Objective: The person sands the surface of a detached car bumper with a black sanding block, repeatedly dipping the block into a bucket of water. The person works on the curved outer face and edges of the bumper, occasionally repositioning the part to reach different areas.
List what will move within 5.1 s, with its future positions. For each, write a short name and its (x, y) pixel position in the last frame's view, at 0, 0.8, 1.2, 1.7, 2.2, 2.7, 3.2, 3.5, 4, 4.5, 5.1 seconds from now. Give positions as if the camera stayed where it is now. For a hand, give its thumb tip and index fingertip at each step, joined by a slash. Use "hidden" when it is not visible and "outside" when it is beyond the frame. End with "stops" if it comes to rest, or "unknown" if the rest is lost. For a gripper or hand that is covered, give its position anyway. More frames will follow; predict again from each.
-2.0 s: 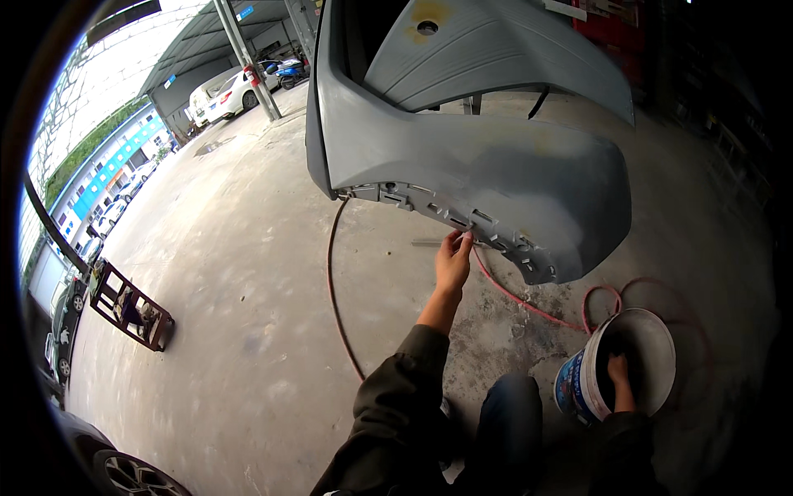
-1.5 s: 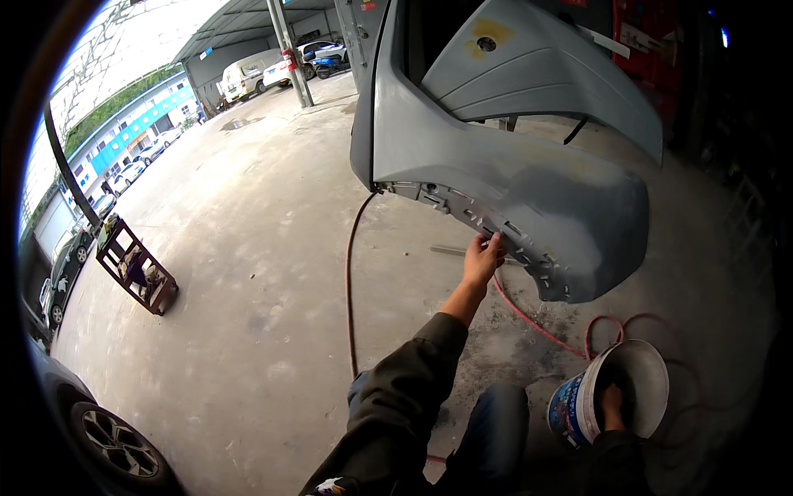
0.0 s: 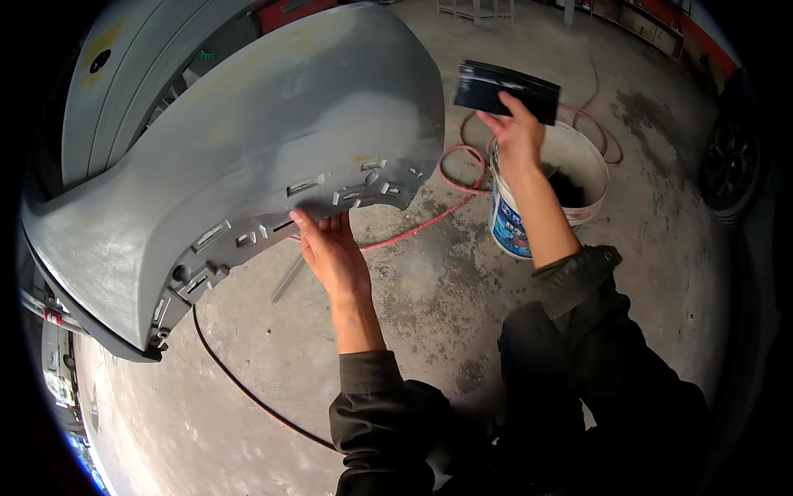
black sanding block: (507, 93) (316, 202) (324, 202) (394, 179) (344, 185) (306, 192) (274, 236) (329, 214) (298, 229) (263, 216) (336, 168)
left hand: (289, 216)/(310, 186) (226, 253)/(265, 202) (225, 249)/(260, 201) (225, 257)/(256, 197) (227, 254)/(254, 197) (243, 248)/(267, 202) (241, 265)/(252, 215) (233, 254)/(265, 201) (238, 256)/(264, 196) (248, 247)/(258, 209) (232, 261)/(259, 201)
right hand: (504, 91)/(500, 87) (292, 250)/(314, 170) (297, 251)/(319, 172) (382, 191)/(397, 146) (325, 227)/(322, 153) (288, 247)/(274, 167) (274, 273)/(238, 218) (326, 251)/(298, 190) (291, 275)/(262, 204) (255, 273)/(235, 183) (323, 224)/(317, 138)

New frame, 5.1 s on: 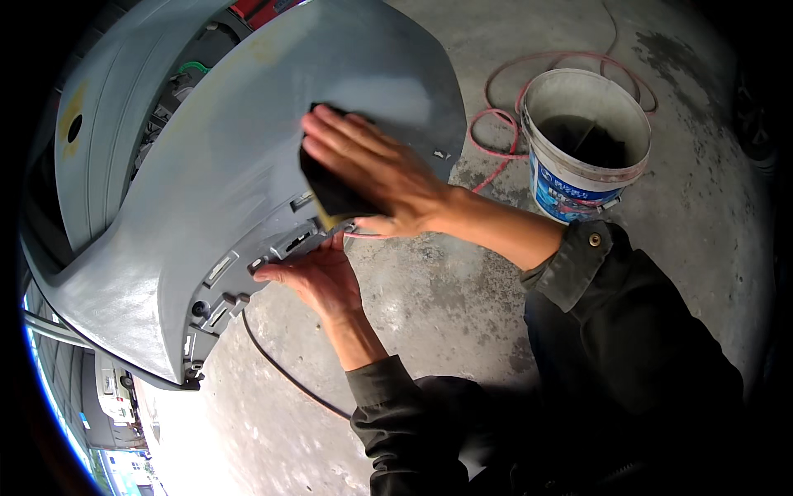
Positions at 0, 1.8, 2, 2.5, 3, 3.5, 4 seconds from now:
black sanding block: (337, 167) (330, 180) (392, 137) (316, 157) (343, 154) (302, 202) (389, 172)
left hand: (253, 280)/(272, 212) (244, 277)/(272, 208) (245, 273)/(272, 205) (245, 269)/(276, 202) (248, 274)/(274, 203) (252, 275)/(280, 200) (282, 240)/(324, 179)
right hand: (336, 230)/(308, 139) (307, 242)/(306, 148) (362, 169)/(398, 112) (311, 172)/(362, 114) (330, 172)/(382, 118) (299, 258)/(294, 168) (385, 207)/(376, 136)

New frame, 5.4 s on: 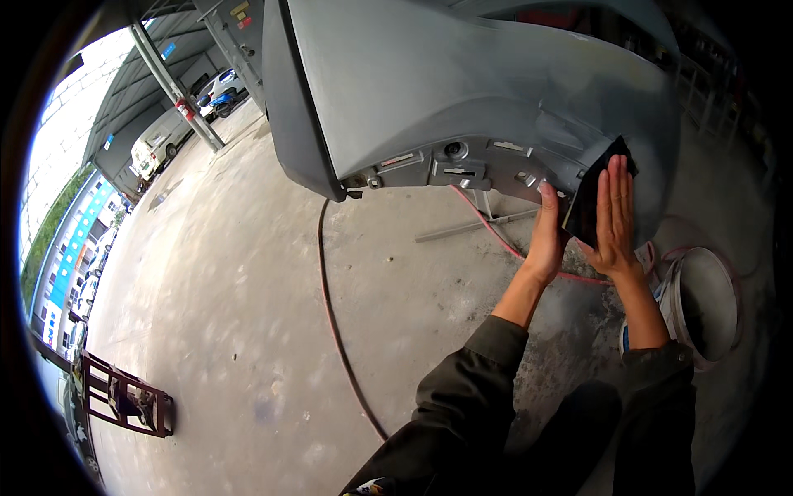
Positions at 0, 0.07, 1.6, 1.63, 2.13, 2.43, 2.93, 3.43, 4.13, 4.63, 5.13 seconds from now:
black sanding block: (597, 192) (611, 206) (600, 201) (608, 209) (596, 218) (571, 189) (606, 187) (633, 213) (692, 250) (666, 313) (683, 266)
left hand: (538, 185)/(577, 180) (538, 184)/(580, 179) (533, 187)/(577, 183) (531, 189)/(577, 185) (518, 181)/(558, 176) (511, 186)/(542, 163) (508, 175)/(557, 173) (512, 173)/(549, 166) (509, 175)/(545, 168) (565, 197)/(551, 197) (582, 210)/(541, 190)
right hand: (574, 237)/(607, 170) (589, 244)/(621, 184) (576, 256)/(590, 174) (583, 262)/(595, 181) (570, 277)/(585, 196) (543, 241)/(564, 157) (564, 226)/(605, 167) (609, 229)/(639, 207) (697, 265)/(687, 257) (664, 315)/(662, 309) (640, 338)/(636, 337)

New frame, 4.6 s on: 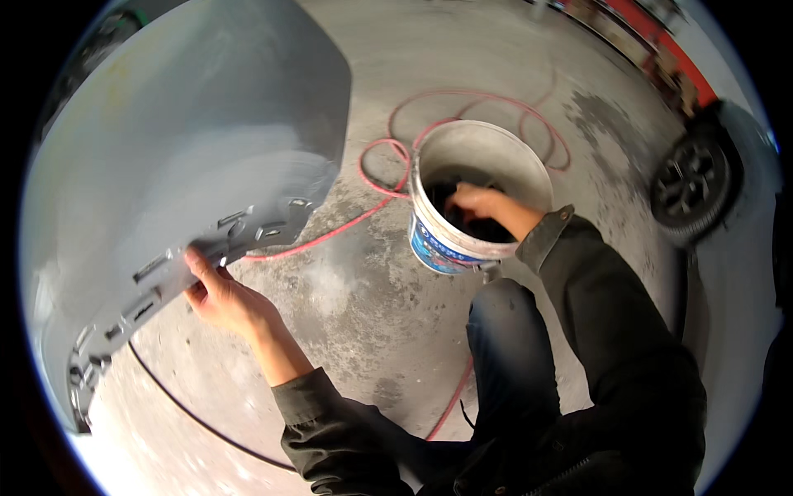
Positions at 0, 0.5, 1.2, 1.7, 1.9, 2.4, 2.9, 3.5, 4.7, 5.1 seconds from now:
black sanding block: (449, 202) (427, 159) (354, 38) (398, 162) (403, 155) (216, 191) (123, 249) (138, 248) (201, 201) (269, 183)
left hand: (187, 254)/(189, 251) (172, 299)/(125, 332) (160, 273)/(98, 300) (227, 266)/(222, 267) (245, 256)/(240, 251) (256, 218)/(265, 213) (266, 202)/(275, 202) (269, 203)/(283, 209) (267, 207)/(281, 217) (260, 211)/(275, 218)
right hand: (445, 208)/(442, 201) (440, 237)/(436, 236) (363, 16)/(339, 37) (399, 164)/(394, 149) (398, 158)/(395, 154) (238, 192)/(197, 191) (134, 265)/(117, 238) (137, 254)/(124, 249) (194, 219)/(198, 198) (259, 196)/(269, 182)

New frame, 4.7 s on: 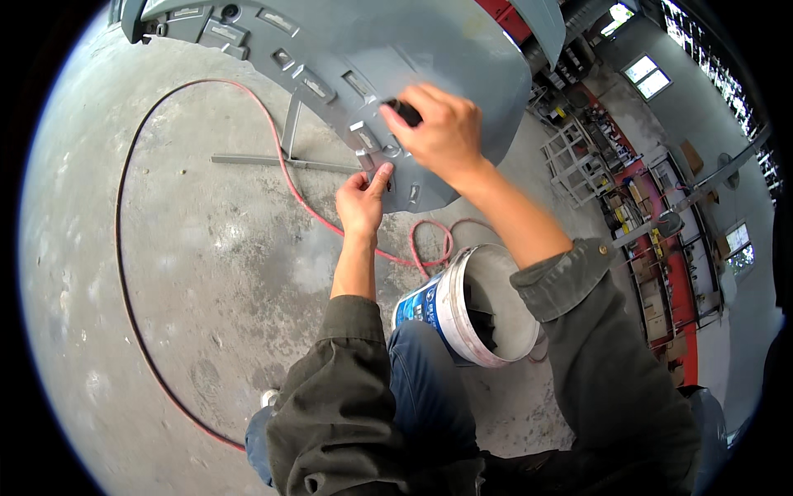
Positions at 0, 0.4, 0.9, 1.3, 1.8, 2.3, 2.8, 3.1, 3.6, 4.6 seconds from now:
black sanding block: (406, 114) (425, 158) (434, 172) (432, 161) (422, 125) (362, 55) (395, 95) (433, 168) (488, 288) (502, 193)
left hand: (390, 168)/(382, 184) (385, 165)/(378, 180) (391, 166)/(381, 181) (387, 161)/(380, 175) (392, 165)/(386, 179) (390, 166)/(383, 178) (391, 163)/(385, 176) (387, 164)/(381, 177) (387, 170)/(377, 184) (352, 171)/(342, 172)
right hand: (388, 114)/(408, 111) (411, 156)/(425, 157) (418, 166)/(434, 168) (415, 156)/(430, 160) (404, 122)/(418, 120) (347, 63)/(360, 56) (380, 100)/(398, 94) (418, 165)/(431, 162) (489, 267)/(482, 272) (523, 171)/(499, 168)

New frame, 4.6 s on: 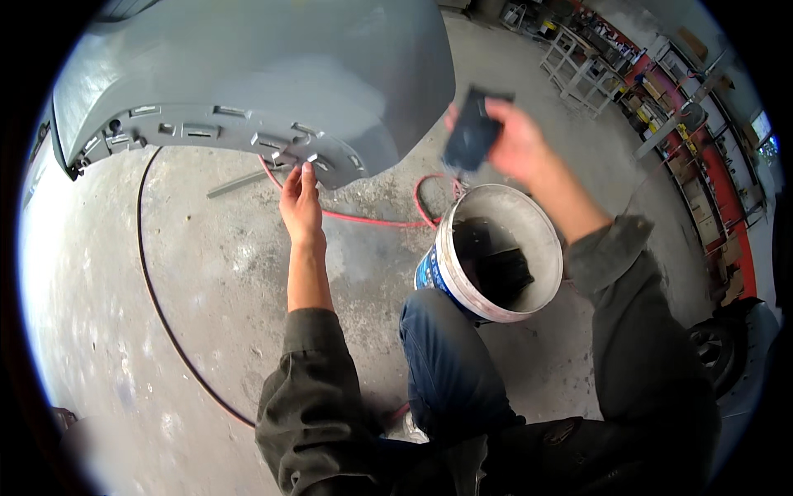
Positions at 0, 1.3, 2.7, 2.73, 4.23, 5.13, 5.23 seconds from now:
black sanding block: (475, 129) (327, 129) (319, 120) (339, 131) (264, 128) (230, 129) (205, 131)
left hand: (307, 166)/(306, 167) (306, 156)/(321, 163) (310, 157)/(325, 164) (311, 155)/(325, 162) (311, 159)/(310, 143) (315, 158)/(322, 147) (309, 160)/(320, 149)
right hand: (489, 97)/(463, 102) (340, 136)/(314, 101) (334, 126)/(301, 97) (346, 133)/(314, 102) (284, 150)/(253, 103) (255, 133)/(210, 107) (232, 133)/(188, 105)

